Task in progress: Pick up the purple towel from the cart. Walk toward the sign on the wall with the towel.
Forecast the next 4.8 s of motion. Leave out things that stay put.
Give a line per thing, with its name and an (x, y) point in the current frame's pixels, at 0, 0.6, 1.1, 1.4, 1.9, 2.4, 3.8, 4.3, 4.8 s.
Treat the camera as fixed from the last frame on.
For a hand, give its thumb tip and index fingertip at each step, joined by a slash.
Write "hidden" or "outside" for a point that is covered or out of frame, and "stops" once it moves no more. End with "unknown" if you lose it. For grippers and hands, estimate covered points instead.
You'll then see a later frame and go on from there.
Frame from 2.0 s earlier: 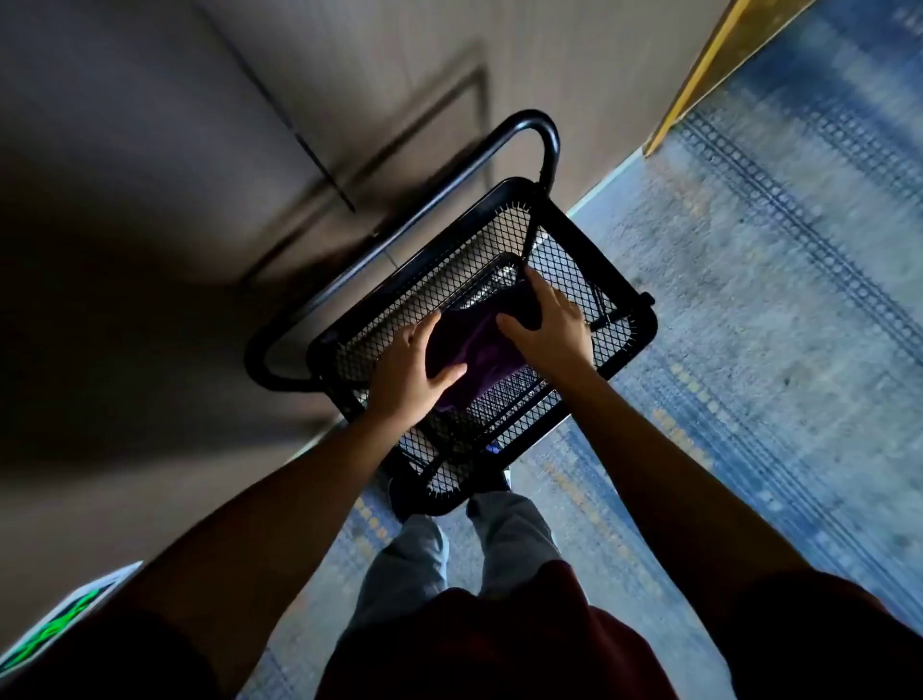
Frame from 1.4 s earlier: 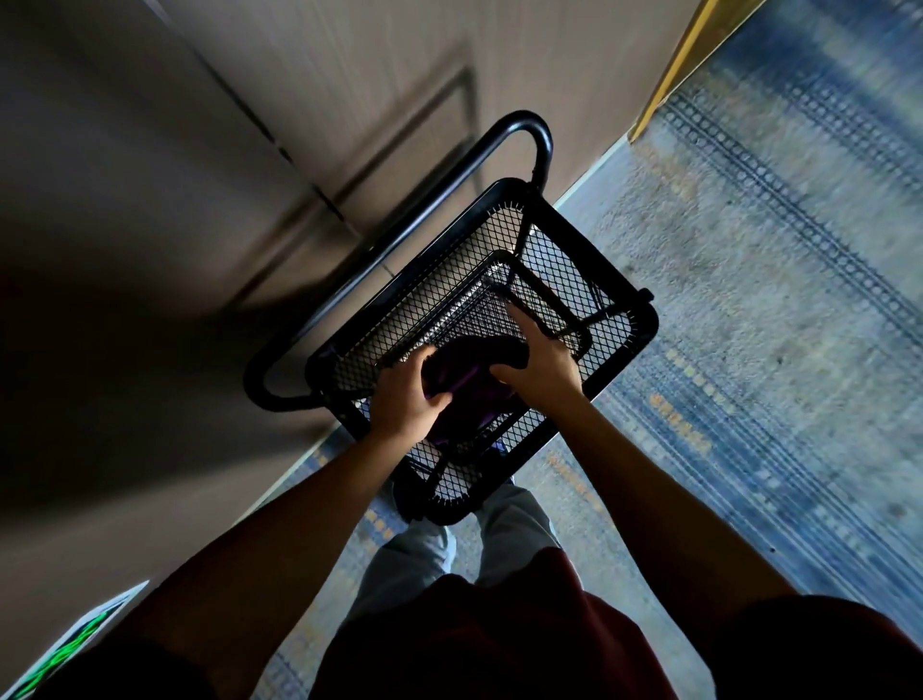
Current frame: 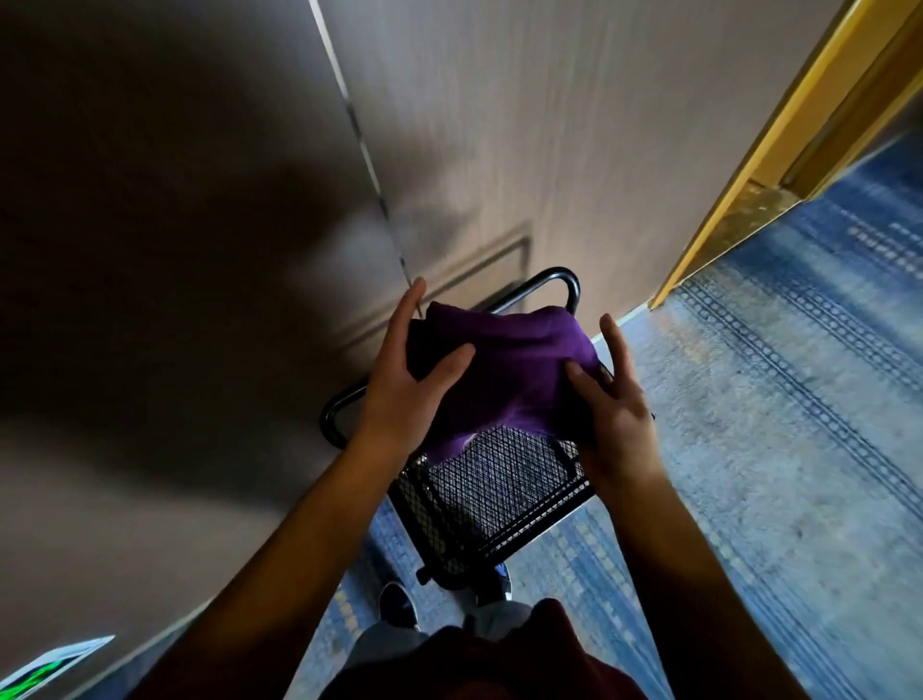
purple towel: (505, 375) (423, 455) outside outside outside outside hidden outside outside
left hand: (474, 351)/(428, 281) (378, 428)/(389, 393) outside outside outside unknown
right hand: (558, 371)/(593, 321) (495, 458)/(540, 390) outside/(216, 610) outside outside outside outside outside outside

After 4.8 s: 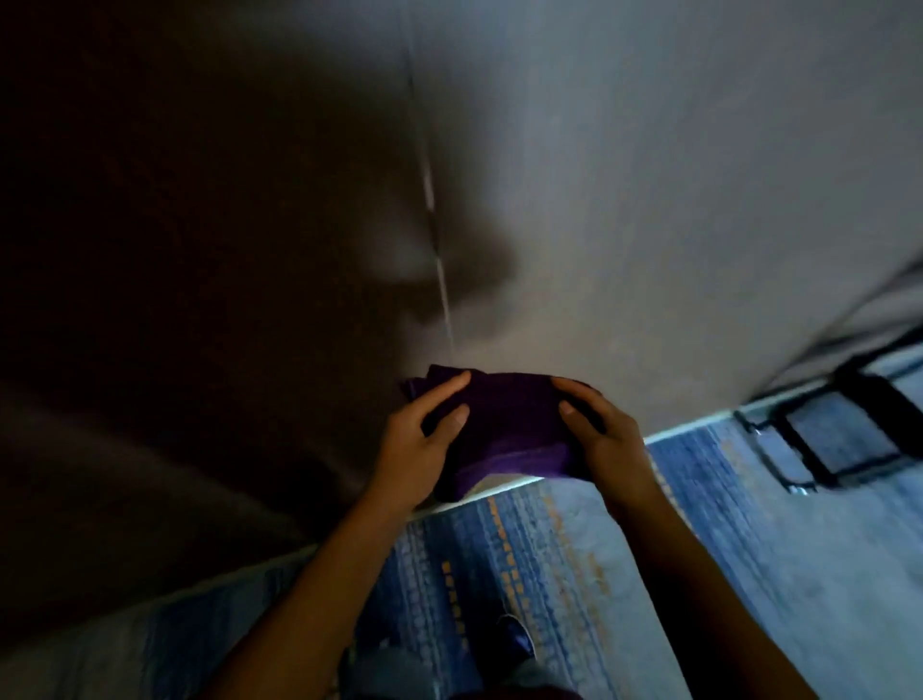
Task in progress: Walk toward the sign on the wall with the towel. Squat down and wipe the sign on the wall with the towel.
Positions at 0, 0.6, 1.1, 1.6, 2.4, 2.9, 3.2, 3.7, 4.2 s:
purple towel: (505, 427) (493, 518) (421, 625) (398, 657) (455, 607) (481, 576) (476, 560) (470, 558) (454, 550)
left hand: (465, 409)/(471, 375) (481, 475)/(503, 449) (409, 574)/(452, 519) (438, 602)/(496, 568) (463, 601)/(501, 578) (496, 576)/(525, 560) (496, 557)/(520, 545) (480, 551)/(499, 522) (465, 547)/(485, 518)
right hand: (562, 408)/(551, 382) (539, 567)/(561, 529) (466, 685)/(493, 651) (437, 646)/(473, 601) (505, 627)/(540, 646) (496, 574)/(522, 569) (483, 560)/(511, 547) (471, 560)/(512, 553) (464, 545)/(498, 538)

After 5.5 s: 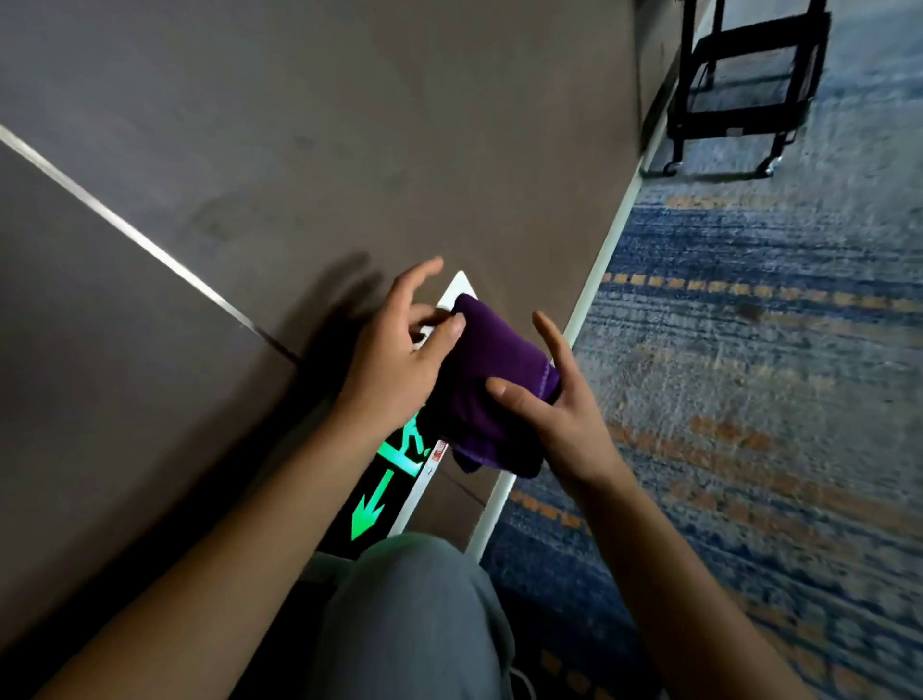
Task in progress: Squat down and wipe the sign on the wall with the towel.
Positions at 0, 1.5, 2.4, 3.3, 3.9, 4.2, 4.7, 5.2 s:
purple towel: (492, 384) (484, 315) (516, 331) (464, 345) (448, 317) (436, 339) (464, 286) (435, 331)
left hand: (459, 317)/(442, 260) (390, 270)/(443, 205) (377, 291)/(430, 225) (372, 290)/(407, 237) (376, 288)/(414, 241) (378, 289)/(412, 239) (383, 290)/(438, 232) (363, 293)/(412, 228)
right hand: (483, 394)/(531, 317) (463, 312)/(489, 284) (505, 314)/(532, 291) (458, 319)/(489, 286) (430, 326)/(442, 288) (426, 356)/(433, 317) (443, 302)/(456, 272) (417, 357)/(429, 315)

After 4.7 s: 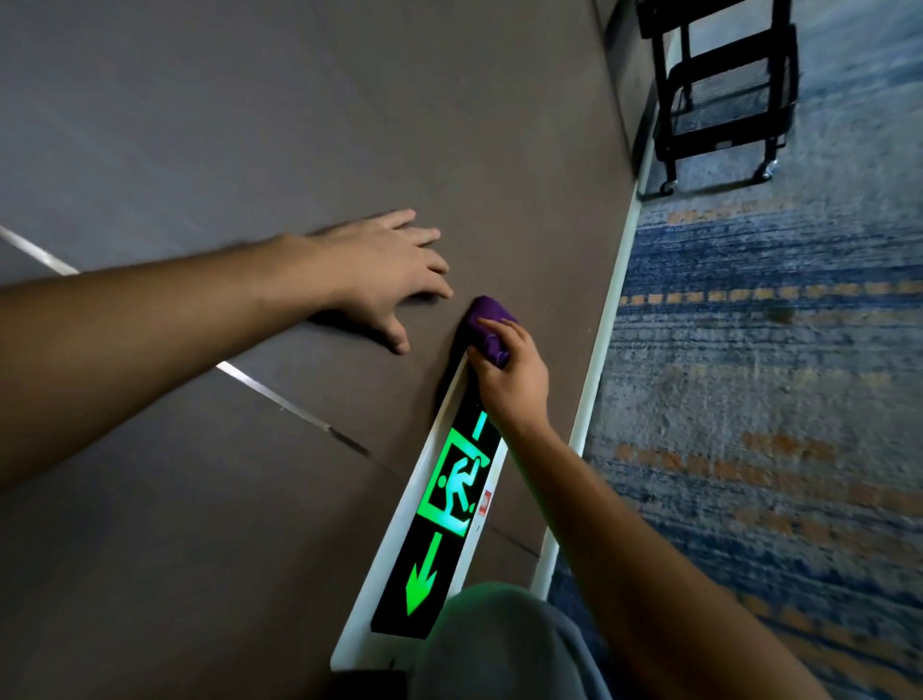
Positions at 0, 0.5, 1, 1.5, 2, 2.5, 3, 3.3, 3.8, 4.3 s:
purple towel: (487, 335) (466, 384) (430, 477) (471, 424) (429, 461) (460, 549) (424, 491) (383, 585) (400, 658) (355, 629)
left hand: (411, 352)/(456, 287) (393, 359)/(432, 289) (357, 413)/(384, 331) (354, 438)/(373, 359) (351, 465)/(373, 424) (338, 502)/(365, 442) (336, 498)/(368, 443) (325, 514)/(353, 448) (315, 563)/(343, 463) (301, 555)/(328, 465)
right hand: (469, 353)/(478, 322) (451, 412)/(458, 368) (415, 513)/(416, 468) (450, 401)/(490, 357) (408, 483)/(420, 438) (443, 522)/(463, 469) (422, 480)/(416, 459) (366, 609)/(366, 573) (399, 610)/(402, 587) (325, 655)/(344, 595)

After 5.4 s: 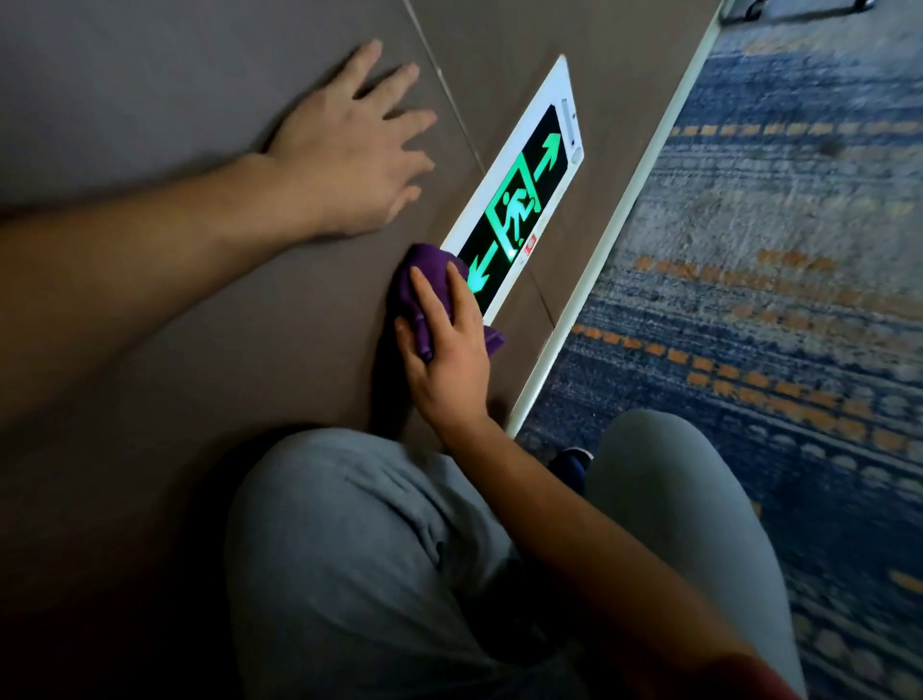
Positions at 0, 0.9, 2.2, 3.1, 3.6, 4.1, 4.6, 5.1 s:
purple towel: (431, 296) (489, 354) (496, 312) (542, 251) (567, 212) (571, 153) (600, 170) (564, 97)
left hand: (424, 193)/(435, 149) (418, 241)/(444, 178) (463, 186)/(481, 106) (514, 118)/(540, 29) (528, 101)/(561, 22) (530, 83)/(562, 3) (528, 64)/outside (522, 58)/outside
right hand: (402, 323)/(417, 277) (483, 359)/(494, 323) (499, 280)/(508, 255) (540, 214)/(550, 189) (566, 174)/(573, 150) (572, 123)/(582, 95) (605, 140)/(616, 122) (561, 72)/(579, 48)

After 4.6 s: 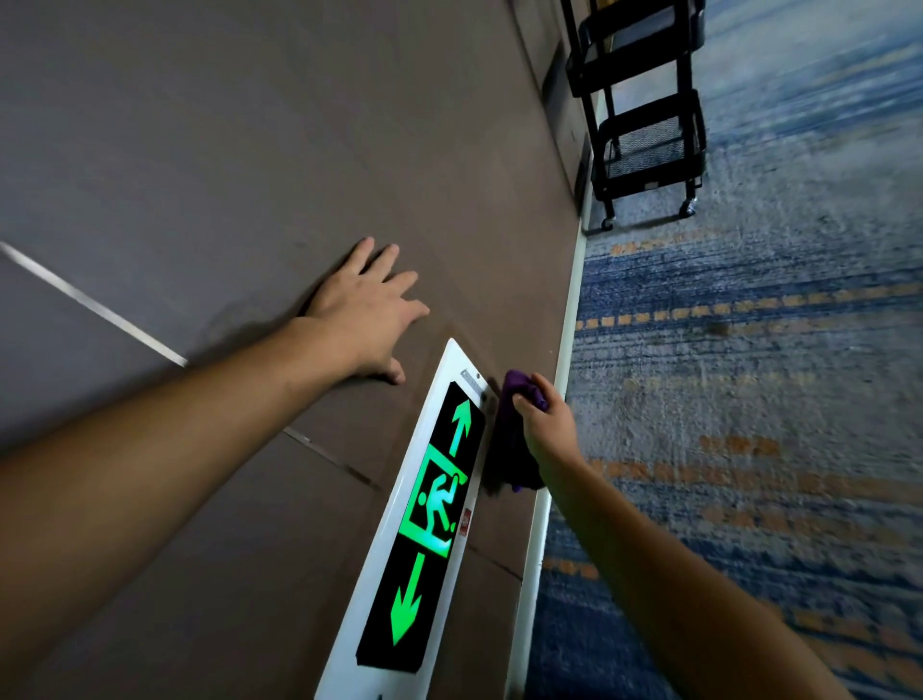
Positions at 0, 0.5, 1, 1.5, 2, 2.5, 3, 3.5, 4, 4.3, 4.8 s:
purple towel: (516, 426) (461, 375) (458, 384) (496, 429) (484, 516) (501, 412) (460, 473) (428, 561) (403, 650) (491, 499) (477, 420)
left hand: (412, 377)/(429, 300) (404, 373)/(412, 277) (369, 366)/(376, 269) (390, 382)/(406, 302) (388, 406)/(408, 344) (384, 408)/(407, 352) (384, 417)/(413, 363) (387, 436)/(416, 390) (387, 456)/(413, 404) (381, 463)/(405, 402) (379, 459)/(408, 391)
right hand: (513, 400)/(519, 377) (451, 358)/(463, 330) (464, 361)/(477, 338) (490, 393)/(501, 371) (471, 492)/(480, 448) (490, 404)/(495, 378) (448, 481)/(450, 430) (418, 600)/(415, 551) (406, 695)/(382, 660) (493, 485)/(514, 443) (462, 415)/(478, 377)

